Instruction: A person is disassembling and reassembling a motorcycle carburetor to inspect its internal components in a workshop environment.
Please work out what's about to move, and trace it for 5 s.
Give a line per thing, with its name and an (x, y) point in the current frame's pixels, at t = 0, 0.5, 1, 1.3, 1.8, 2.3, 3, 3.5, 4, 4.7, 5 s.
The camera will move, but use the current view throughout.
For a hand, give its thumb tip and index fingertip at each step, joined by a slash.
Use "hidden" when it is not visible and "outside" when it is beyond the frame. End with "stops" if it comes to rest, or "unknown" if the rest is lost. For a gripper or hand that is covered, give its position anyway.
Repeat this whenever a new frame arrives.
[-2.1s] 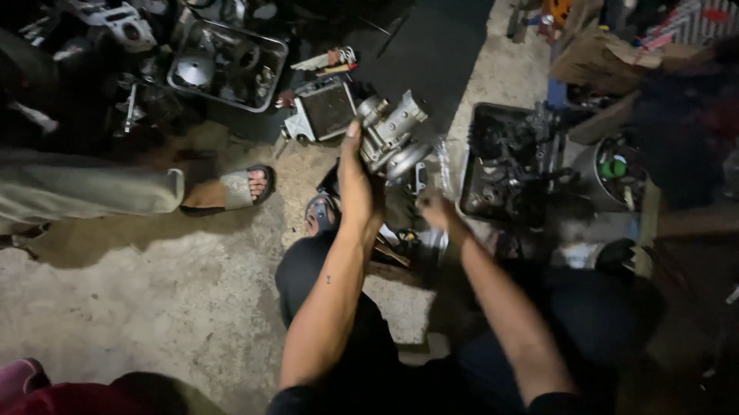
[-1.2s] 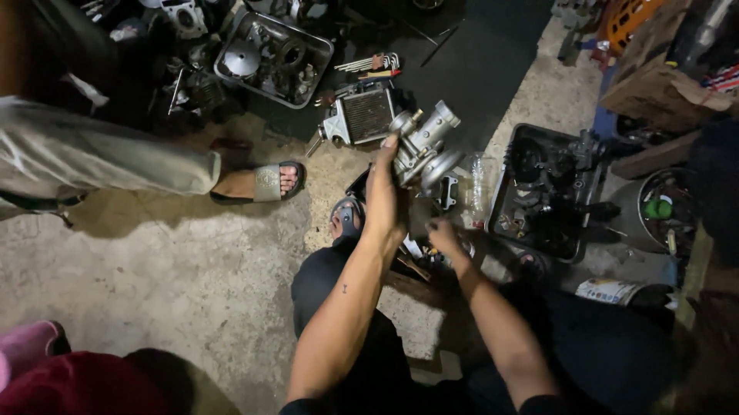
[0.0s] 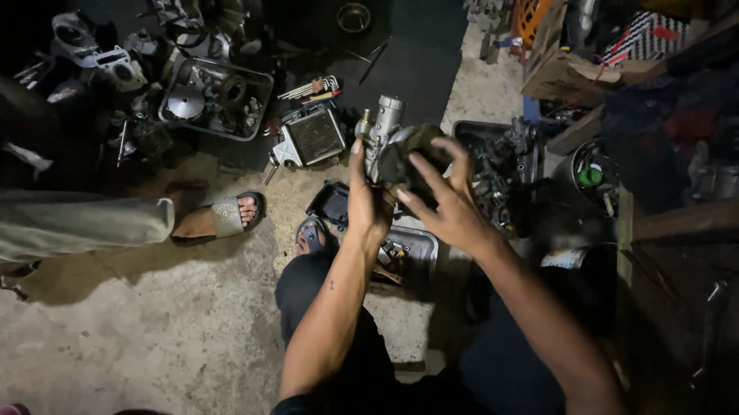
silver metal carburetor: (383, 138) (395, 143) (405, 153) (399, 148) (390, 172) (395, 180) (398, 174) (399, 178) (402, 175) stops
olive green rag: (416, 159) (432, 176) (431, 234) (433, 188) (434, 189) (438, 239) (432, 205) (424, 243) (423, 226) stops
round metal carburetor top cap: (391, 103) (419, 107) (433, 119) (422, 109) (394, 144) (399, 163) (405, 142) (407, 150) (414, 150) (416, 145) (406, 141)
left hand: (356, 136)/(380, 136) (379, 145)/(365, 144) (382, 153)/(375, 152) (376, 149)/(365, 145) (353, 130)/(350, 120) (346, 145)/(366, 133) (356, 124)/(360, 126) (356, 153)/(356, 142) (367, 145)/(374, 144) (380, 141)/(384, 150) (373, 136)/(368, 141)
right hand: (400, 193)/(410, 155) (405, 198)/(410, 175) (437, 181)/(421, 175) (408, 210)/(412, 170) (419, 202)/(424, 194) (432, 203)/(413, 194) (423, 202)/(421, 197) (421, 197)/(410, 197) (430, 189)/(420, 179) (426, 186)/(420, 180) (420, 195)/(411, 181)

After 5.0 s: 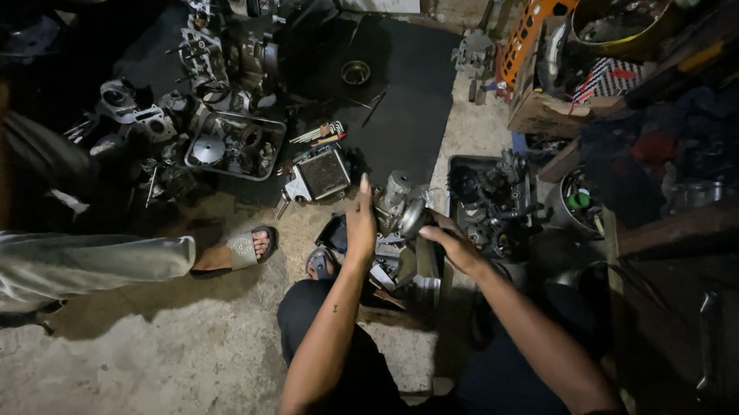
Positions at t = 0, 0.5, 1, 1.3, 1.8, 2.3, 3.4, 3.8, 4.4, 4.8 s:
silver metal carburetor: (398, 207) (395, 212) (390, 213) (390, 211) (384, 206) (388, 206) (384, 216) (387, 207) (387, 206) (393, 202)
olive green rag: (419, 256) (427, 253) (425, 234) (421, 255) (448, 219) (422, 218) (414, 252) (419, 234) (422, 260) (422, 233)
round metal carburetor top cap: (400, 181) (398, 186) (396, 184) (397, 184) (371, 172) (383, 173) (387, 188) (384, 175) (392, 178) (400, 174)
left hand: (369, 178)/(366, 182) (387, 202)/(368, 197) (387, 191)/(365, 206) (387, 203)/(368, 203) (352, 183)/(379, 191) (376, 189)/(373, 201) (382, 202)/(369, 208) (380, 197)/(369, 200) (390, 201)/(367, 192) (393, 195)/(371, 195)
right hand: (416, 230)/(407, 217) (412, 242)/(413, 242) (413, 235)/(420, 236) (413, 233)/(413, 238) (464, 204)/(455, 200) (422, 234)/(415, 217) (410, 246)/(401, 226) (415, 235)/(413, 215) (413, 226)/(406, 223) (429, 228)/(420, 224)

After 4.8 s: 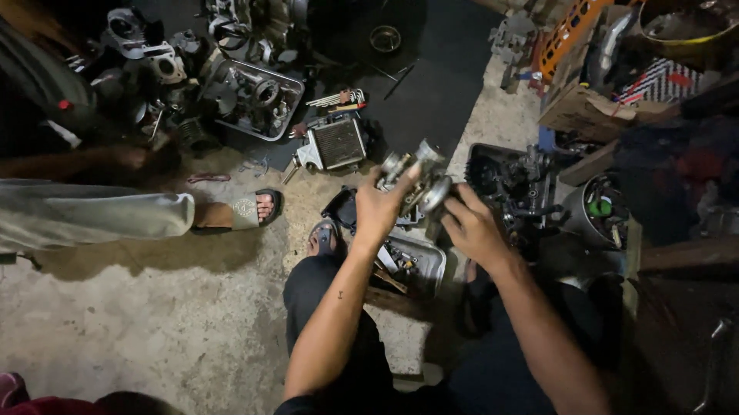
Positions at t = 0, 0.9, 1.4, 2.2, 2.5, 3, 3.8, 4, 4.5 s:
silver metal carburetor: (418, 181) (406, 179) (408, 179) (424, 187) (410, 179) (417, 178) (414, 191) (412, 188) (406, 166)
olive green rag: (442, 217) (434, 216) (450, 239) (450, 225) (435, 241) (439, 221) (445, 213) (440, 218) (440, 228)
round metal carburetor top cap: (431, 152) (414, 145) (410, 144) (435, 162) (415, 150) (424, 148) (428, 162) (427, 158) (413, 135)
left hand: (421, 173)/(395, 170) (397, 166)/(382, 161) (389, 172)/(378, 171) (424, 190)/(394, 166) (413, 181)/(383, 164) (415, 175)/(388, 163) (408, 167)/(388, 178) (410, 166)/(384, 170) (403, 171)/(378, 154)
right hand: (450, 212)/(441, 207) (436, 217)/(435, 211) (457, 209)/(440, 216) (454, 161)/(444, 166) (448, 188)/(442, 179) (451, 194)/(437, 197) (433, 228)/(446, 226) (426, 230)/(428, 225) (446, 187)/(447, 179)

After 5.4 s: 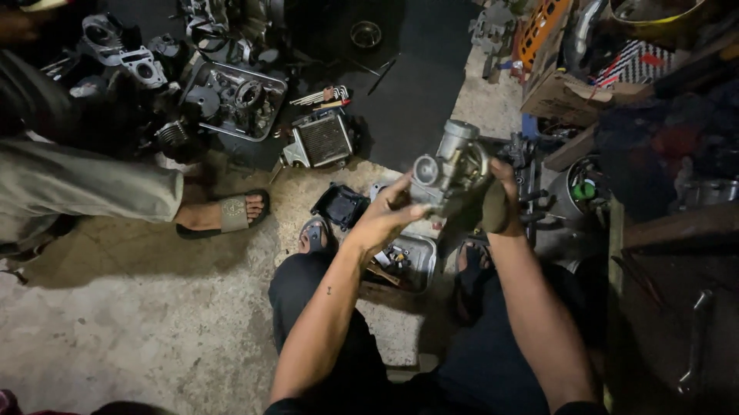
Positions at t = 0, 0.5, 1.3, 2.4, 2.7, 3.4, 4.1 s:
silver metal carburetor: (446, 171) (424, 175) (391, 163) (398, 165) (396, 162) (397, 164) (363, 159)
olive green rag: (487, 198) (466, 194) (427, 189) (435, 196) (435, 248) (430, 206) (425, 243)
round metal carburetor top cap: (462, 130) (421, 136) (400, 126) (422, 138) (416, 133) (412, 135) (358, 119)
left hand: (424, 212)/(424, 171) (425, 196)/(424, 174) (408, 189)/(381, 146) (406, 197)/(396, 148) (409, 187)/(390, 151) (405, 195)/(387, 153) (381, 172)/(350, 144)
right hand: (489, 159)/(471, 148) (456, 146)/(463, 141) (425, 205)/(426, 191) (429, 209)/(428, 190) (429, 216)/(419, 213) (426, 219)/(433, 217) (409, 233)/(412, 216)

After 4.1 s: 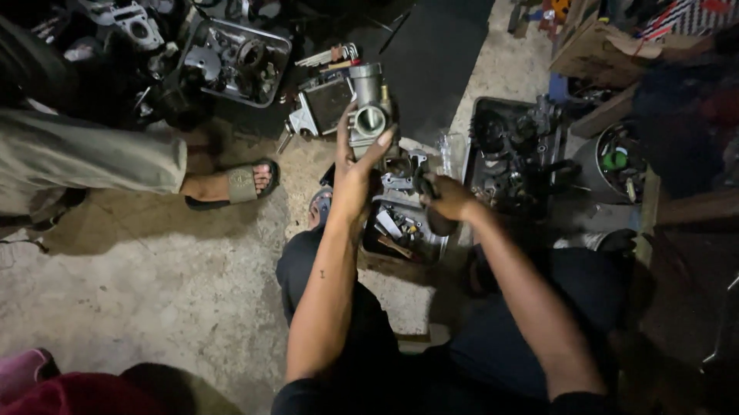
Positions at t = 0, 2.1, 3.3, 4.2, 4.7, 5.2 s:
silver metal carburetor: (371, 118) (410, 132) (431, 156) (438, 156) (437, 152) (437, 160)
olive green rag: (436, 211) (421, 232) stops
round metal carburetor top cap: (366, 70) (422, 92) (466, 130) (472, 130) (473, 119) (471, 134)
left hand: (391, 133)/(357, 100) (438, 151)/(408, 111) (445, 190)/(434, 134) (444, 182)/(437, 145) stops
right hand: (421, 199)/(424, 181) (199, 242)/(163, 195) (454, 114)/(457, 137) (471, 124)/(460, 115) (482, 126)/(464, 102) (474, 148)/(465, 124)

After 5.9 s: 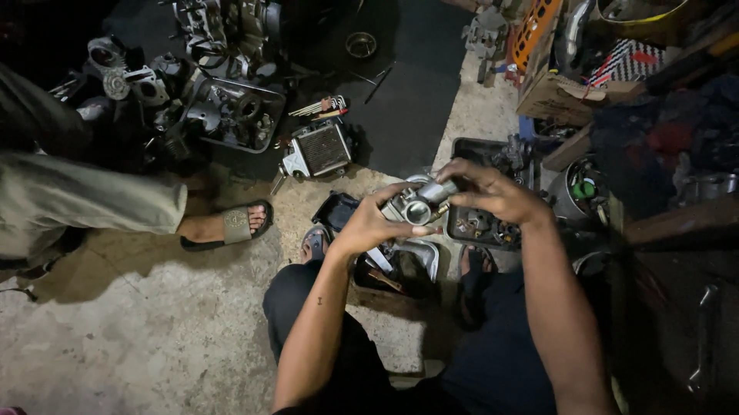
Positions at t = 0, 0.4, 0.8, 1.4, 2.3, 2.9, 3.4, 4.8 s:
right hand: (451, 199)/(436, 179) (447, 193)/(434, 169) (444, 186)/(437, 166) (447, 191)/(436, 162) (445, 188)/(440, 170) (449, 182)/(442, 169) (452, 195)/(438, 169) (453, 199)/(437, 177)

